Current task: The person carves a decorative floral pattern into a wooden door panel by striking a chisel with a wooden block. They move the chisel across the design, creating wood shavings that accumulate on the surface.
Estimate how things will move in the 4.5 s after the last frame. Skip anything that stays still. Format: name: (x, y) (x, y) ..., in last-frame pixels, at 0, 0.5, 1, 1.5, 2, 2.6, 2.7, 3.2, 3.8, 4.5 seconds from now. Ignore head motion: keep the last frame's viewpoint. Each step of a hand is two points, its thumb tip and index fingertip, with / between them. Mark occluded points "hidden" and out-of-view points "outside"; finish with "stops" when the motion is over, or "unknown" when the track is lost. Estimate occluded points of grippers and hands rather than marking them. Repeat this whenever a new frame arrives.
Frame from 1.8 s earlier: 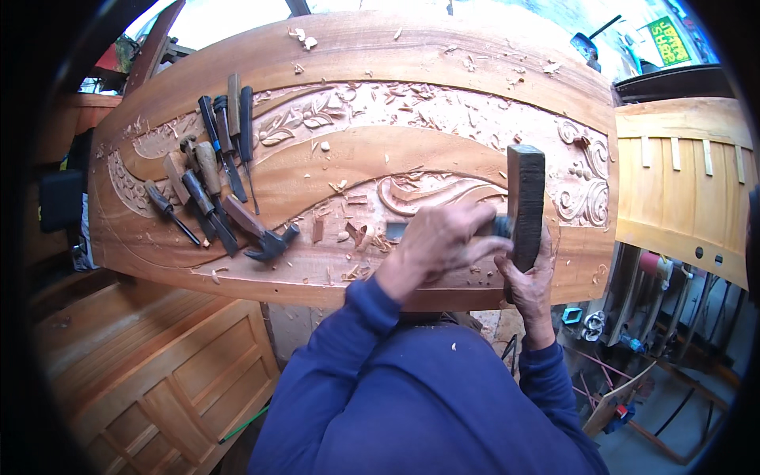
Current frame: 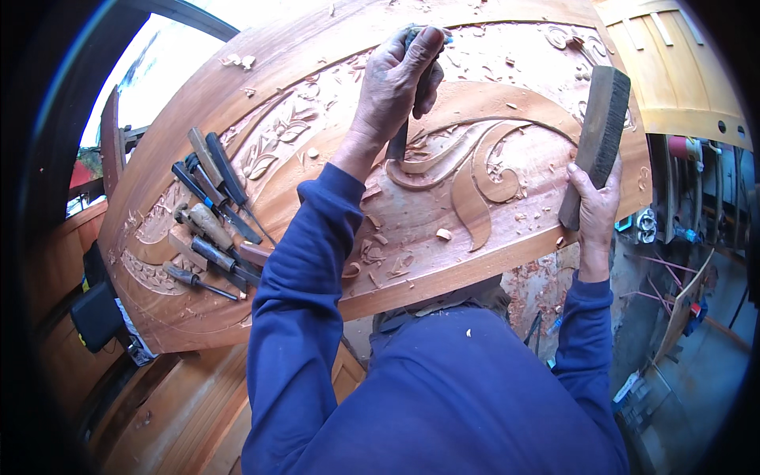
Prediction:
wide flat chisel with dark handle: (410, 95) (406, 93) (393, 99) (390, 95) (390, 99) (380, 100) (371, 102) (367, 107) (357, 115) (349, 132)
dark wooden striking block: (597, 142) (520, 29) (441, 11) (486, 9) (437, 26) (390, 23) (390, 18) outside hidden hidden
left hand: (431, 33)/(445, 45) (430, 40)/(436, 46) (415, 42)/(418, 50) (407, 34)/(410, 45) (421, 39)/(422, 43) (388, 44)/(384, 44) (381, 44)/(376, 45) (367, 49)/(362, 51) (344, 58)/(339, 65) (309, 80)/(317, 91)
right hand: (574, 165)/(597, 141) (501, 38)/outside (466, 48)/outside outside (472, 43)/outside (453, 30)/outside (441, 38)/(382, 0) (411, 29)/outside (366, 21)/outside (342, 23)/outside

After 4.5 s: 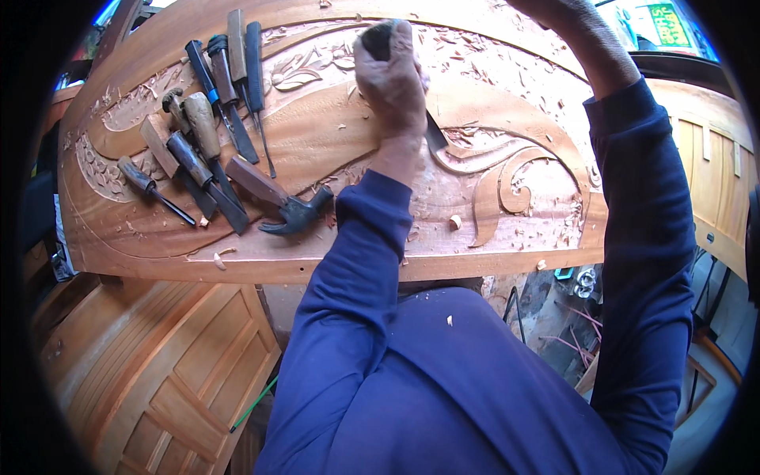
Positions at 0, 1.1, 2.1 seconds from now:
wide flat chisel with dark handle: (410, 90) (404, 94) (398, 112)
dark wooden striking block: hidden (383, 18) (339, 50)
left hand: (404, 23)/(398, 38) (409, 36)/(392, 37) (373, 56)/(357, 62)
right hand: outside (465, 16)/outside (402, 16)/(323, 16)

